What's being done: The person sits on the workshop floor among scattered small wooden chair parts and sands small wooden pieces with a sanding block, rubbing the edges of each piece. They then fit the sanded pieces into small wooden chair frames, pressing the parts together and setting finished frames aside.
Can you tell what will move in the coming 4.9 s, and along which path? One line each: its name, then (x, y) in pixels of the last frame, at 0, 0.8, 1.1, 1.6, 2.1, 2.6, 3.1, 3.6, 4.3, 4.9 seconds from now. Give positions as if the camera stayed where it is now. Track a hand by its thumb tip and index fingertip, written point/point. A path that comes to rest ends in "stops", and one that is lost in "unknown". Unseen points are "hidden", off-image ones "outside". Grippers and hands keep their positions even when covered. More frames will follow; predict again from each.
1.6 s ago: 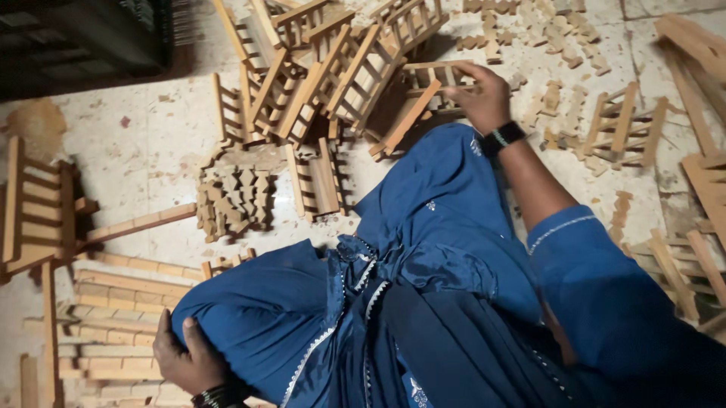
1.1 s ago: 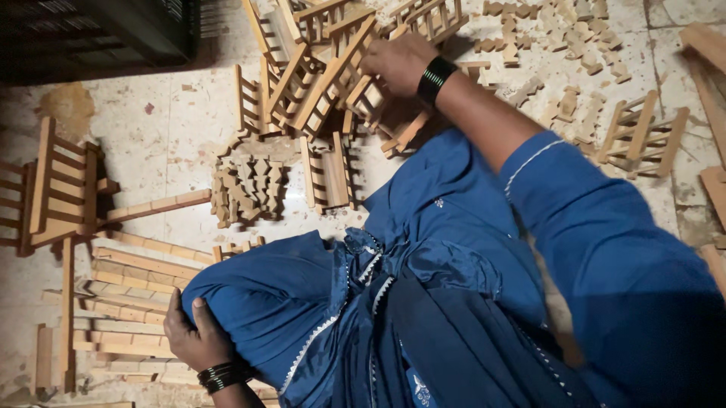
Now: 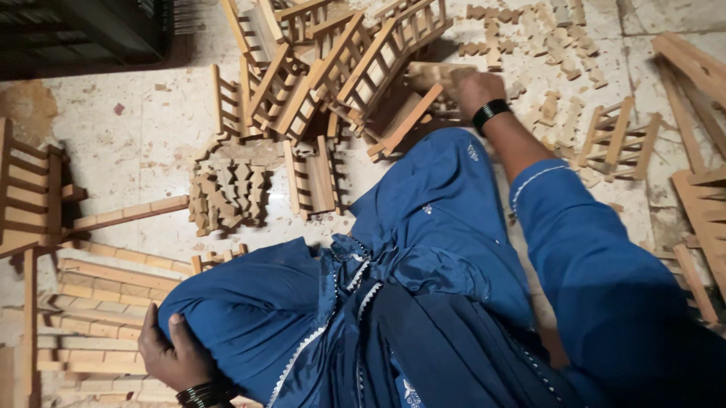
small wooden frame with two slatted rails: (438, 86) (397, 211) (342, 242) (373, 241) (368, 236) (363, 237) (366, 245) (355, 243) (357, 243) (355, 235)
small dark piece of sandpaper: hidden (442, 205) (422, 213) (395, 196) (405, 289) (374, 252) (404, 228) (382, 229) (351, 230) hidden
left hand: (175, 313)/(151, 307) (358, 281)/(306, 214) (346, 245)/(352, 228) (370, 239)/(370, 221) (351, 223)/(368, 219) (340, 228)/(364, 223) (318, 233)/(347, 216) (319, 221)/(346, 205) (320, 215)/(344, 204) (336, 218)/(345, 212)
right hand: (459, 83)/(456, 79) (431, 200)/(422, 195) (419, 203)/(410, 191) (408, 198)/(399, 185) (420, 295)/(405, 289) (389, 257)/(368, 250) (407, 230)/(400, 219) (331, 227)/(321, 222) (350, 236)/(353, 223) (343, 248)/(341, 243)

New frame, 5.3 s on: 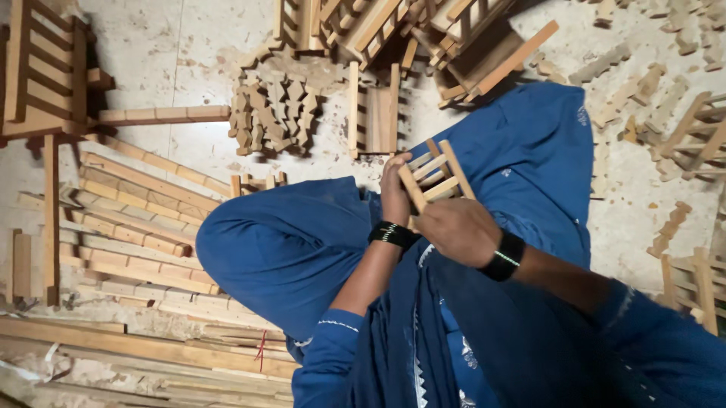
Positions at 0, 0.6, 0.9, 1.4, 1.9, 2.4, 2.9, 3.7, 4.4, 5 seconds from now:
small wooden frame with two slatted rails: (436, 185) (430, 188) (429, 185) (430, 190) (421, 186) (425, 189) (412, 193) (418, 189) (432, 184) (432, 187)
small dark piece of sandpaper: hidden (429, 177) (453, 165) (432, 144) (467, 213) (479, 183) (416, 162) (428, 166) hidden hidden
left hand: (394, 162)/(408, 157) (382, 163)/(396, 149) (414, 165)/(382, 150) (417, 169)/(386, 147) (413, 170)/(378, 150) (412, 176)/(378, 148) (388, 176)/(386, 152) (374, 167)/(398, 143) (389, 158)/(391, 143) (395, 162)/(394, 143)
right hand: (419, 228)/(423, 225) (440, 184)/(438, 173) (458, 169)/(455, 155) (439, 147)/(432, 138) (462, 229)/(461, 201) (488, 190)/(482, 183) (426, 164)/(416, 150) (423, 171)/(426, 164) (401, 175)/(390, 146) (403, 173)/(391, 155)

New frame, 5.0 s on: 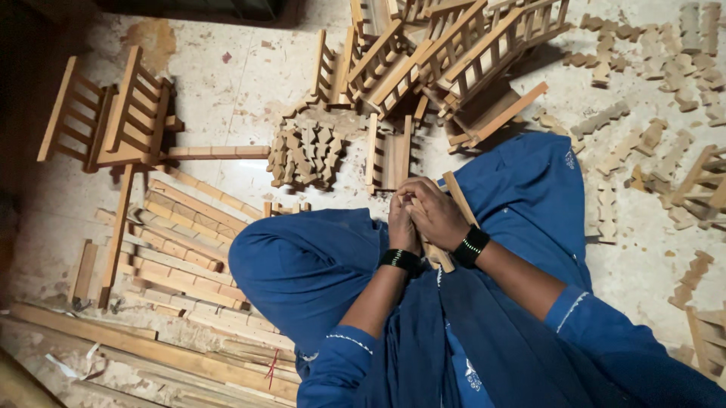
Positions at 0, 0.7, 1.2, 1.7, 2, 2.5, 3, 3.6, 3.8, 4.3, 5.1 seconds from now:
small wooden frame with two slatted rails: (442, 224) (433, 219) (356, 201) (401, 212) (430, 216) (427, 216) (428, 216) (430, 218) (432, 218) (433, 220) (428, 215)
left hand: (408, 200)/(408, 184) (401, 196)/(394, 180) (337, 204)/(295, 188) (375, 202)/(360, 182) (413, 202)/(400, 181) (413, 199)/(386, 183) (413, 198)/(394, 187) (418, 203)/(388, 184) (418, 202)/(390, 182) (417, 195)/(388, 182) (416, 194)/(389, 177)
right hand: (412, 207)/(401, 191) (453, 185)/(442, 178) (479, 206)/(469, 201) (425, 287)/(414, 283) (452, 287)/(432, 280) (456, 248)/(447, 218) (460, 238)/(452, 204) (432, 202)/(426, 157) (422, 179)/(411, 144) (423, 185)/(412, 152) (434, 236)/(432, 183)

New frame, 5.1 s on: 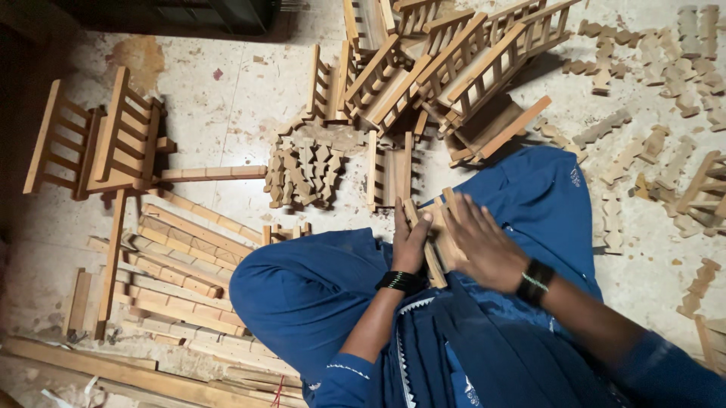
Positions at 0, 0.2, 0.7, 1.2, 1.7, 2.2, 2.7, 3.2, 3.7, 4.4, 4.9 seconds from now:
small wooden frame with two slatted rails: (440, 237) (438, 236) (446, 236) (438, 228) (428, 229) (430, 241) (444, 234) (435, 230) (435, 224) (448, 231) (439, 235)
small dark piece of sandpaper: hidden hidden hidden (457, 188) (439, 201) (421, 215) (455, 272) (464, 239) (476, 255) (493, 278) (465, 240)
left hand: (427, 216)/(397, 198) (427, 217)/(395, 199) (425, 220)/(396, 196) (409, 217)/(398, 198) (401, 216)/(397, 203) (410, 221)/(398, 202) (421, 223)/(406, 211) (402, 215)/(399, 201) (397, 213)/(397, 205) (427, 225)/(412, 192) (415, 222)/(408, 199)
right hand: (449, 262)/(445, 207) (457, 290)/(454, 232) (441, 182)/(432, 167) (458, 190)/(455, 181) (431, 243)/(417, 241) (433, 220)/(419, 213) (466, 275)/(458, 269) (470, 235)/(464, 231) (432, 220)/(415, 212) (505, 279)/(493, 280) (436, 223)/(428, 219)

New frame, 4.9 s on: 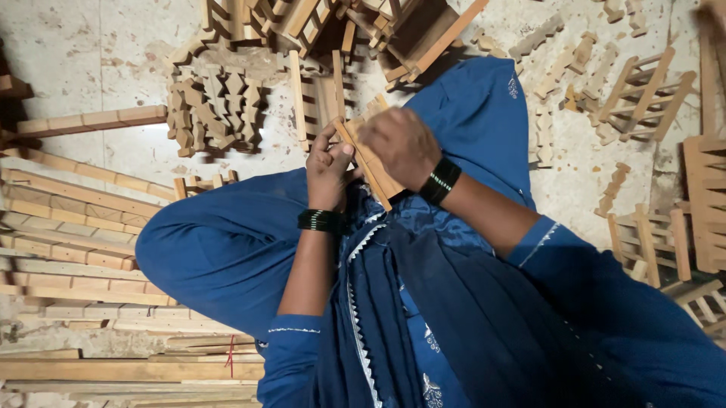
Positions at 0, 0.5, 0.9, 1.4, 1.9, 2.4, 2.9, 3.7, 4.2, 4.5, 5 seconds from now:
small wooden frame with two slatted rails: (377, 156) (385, 156) (388, 153) (393, 153) (390, 152) (391, 157) (396, 164) (374, 160) (379, 153) stops
small dark piece of sandpaper: (402, 155) (370, 115) (413, 170) (413, 193) (410, 148) (382, 132) (394, 116) (388, 117) (434, 199) (383, 110) hidden
left hand: (350, 144)/(341, 121) (358, 144)/(347, 119) (364, 144)/(358, 119) (370, 147)/(366, 119) (364, 149)/(359, 122) (374, 159)/(358, 127) (383, 165)/(364, 122) (355, 143)/(339, 120) (361, 139)/(351, 112) (365, 148)/(358, 117) (369, 149)/(357, 117)
right hand: (370, 141)/(362, 137) (380, 127)/(372, 123) (425, 175)/(413, 175) (417, 200)/(409, 190) (416, 159)/(418, 154) (395, 144)/(382, 134) (395, 134)/(391, 109) (402, 122)/(387, 115) (458, 195)/(435, 195) (393, 127)/(383, 114) (393, 144)/(381, 141)

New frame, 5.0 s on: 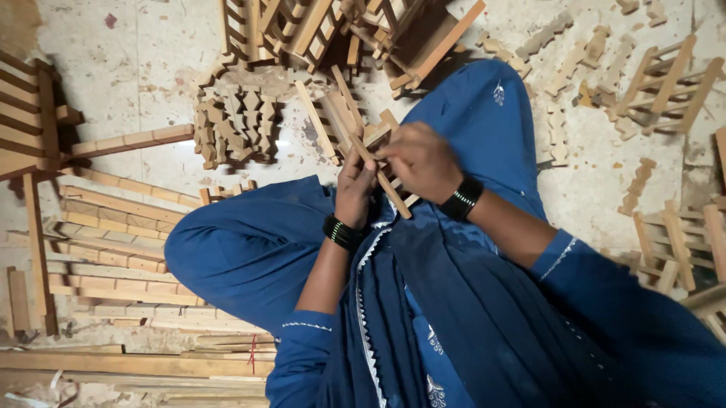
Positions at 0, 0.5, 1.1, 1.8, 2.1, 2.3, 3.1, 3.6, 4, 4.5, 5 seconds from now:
small wooden frame with two slatted rails: (388, 164) (393, 168) (497, 136) (389, 36) outside (236, 17) (261, 54) (246, 51) (245, 60) (193, 45) (263, 63)
small dark piece of sandpaper: hidden hidden hidden hidden outside outside (278, 26) outside (254, 32) (263, 78) outside
left hand: (373, 159)/(362, 129) (392, 174)/(389, 160) (558, 171)/(520, 118) (371, 25)/outside outside (223, 14)/(212, 5) (238, 29)/(205, 22) (199, 9)/(207, 8) (218, 25)/(196, 18) (149, 12)/(134, 11) (218, 22)/(235, 20)
right hand: (394, 153)/(381, 151) (406, 161)/(398, 157) (523, 114)/(517, 118) (408, 6)/(388, 2) outside outside (277, 32)/(267, 24) outside (259, 39)/(250, 27) (274, 72)/(261, 77) outside

